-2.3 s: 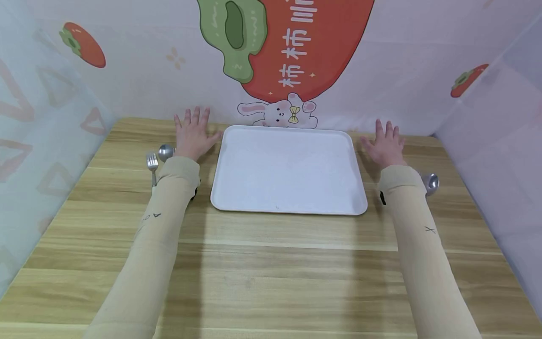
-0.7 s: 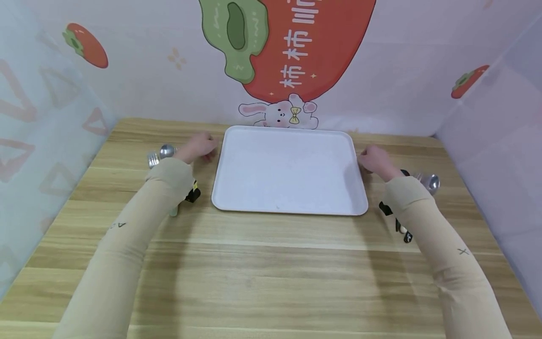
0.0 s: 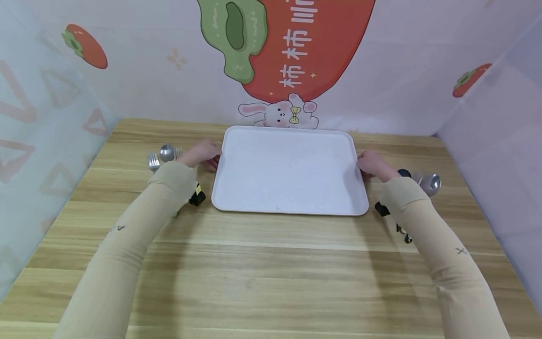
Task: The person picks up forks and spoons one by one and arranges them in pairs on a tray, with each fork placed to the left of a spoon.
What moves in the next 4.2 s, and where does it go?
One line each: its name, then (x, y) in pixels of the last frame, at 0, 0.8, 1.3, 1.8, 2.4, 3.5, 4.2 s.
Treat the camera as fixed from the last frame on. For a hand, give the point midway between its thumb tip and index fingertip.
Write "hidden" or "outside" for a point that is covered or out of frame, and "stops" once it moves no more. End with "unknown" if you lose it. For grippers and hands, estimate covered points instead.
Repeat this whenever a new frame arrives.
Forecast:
white rectangular tray: (290, 170) (289, 175) (288, 183) (287, 192) (286, 202) (284, 216) (284, 217)
left hand: (216, 158) (214, 161) (211, 168) (208, 177) (206, 186) (202, 196) (202, 197)
right hand: (356, 166) (356, 170) (357, 176) (357, 185) (358, 195) (360, 209) (359, 210)

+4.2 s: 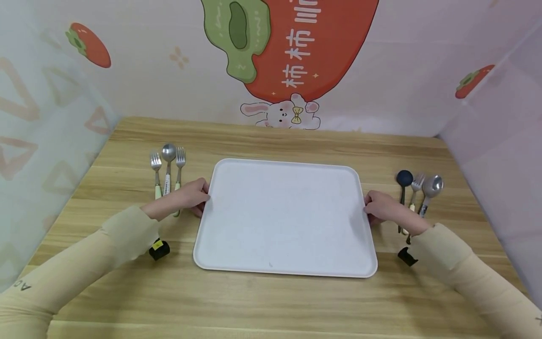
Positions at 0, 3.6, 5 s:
fork with cream handle: (412, 202) (401, 200) (335, 203)
right hand: (360, 210) (405, 199) (340, 207)

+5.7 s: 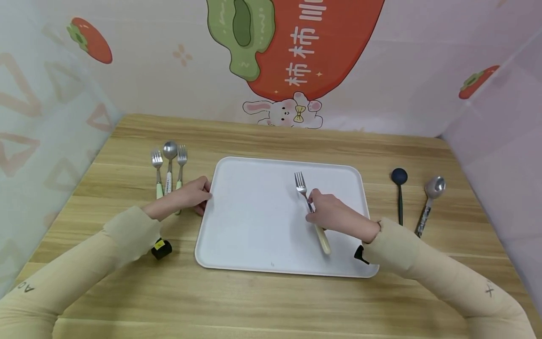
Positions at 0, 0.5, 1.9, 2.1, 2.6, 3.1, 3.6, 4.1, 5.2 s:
fork with cream handle: (312, 211) (288, 207) (238, 198) (234, 199) stops
right hand: (306, 211) (282, 208) (234, 196) (230, 198) (229, 195) (230, 195) (232, 197) (253, 206) (318, 196)

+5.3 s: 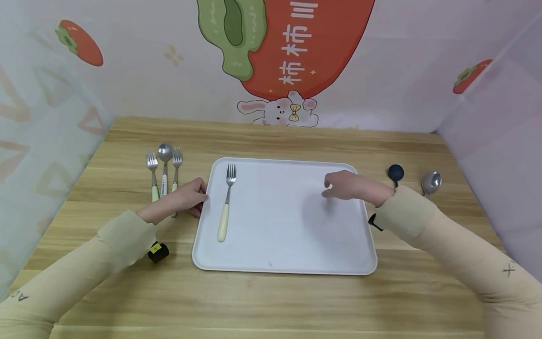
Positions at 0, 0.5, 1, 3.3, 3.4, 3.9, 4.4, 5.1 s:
black spoon: (396, 183) (396, 183) (396, 183) (368, 186) (362, 187) (334, 191) (310, 192) (277, 197)

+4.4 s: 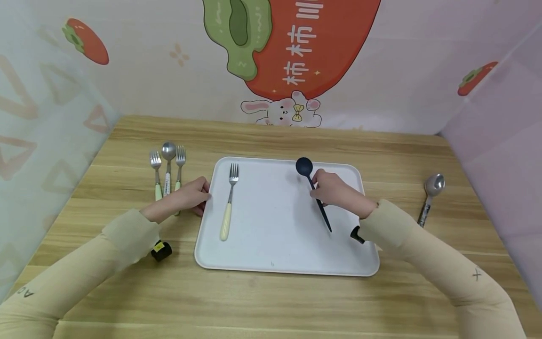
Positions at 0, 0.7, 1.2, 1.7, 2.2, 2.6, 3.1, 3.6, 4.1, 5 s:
black spoon: (316, 192) (282, 197) (264, 198) (250, 199) stops
right hand: (309, 189) (276, 194) (258, 196) (246, 200) (243, 198) (240, 201) (239, 202) (242, 195) stops

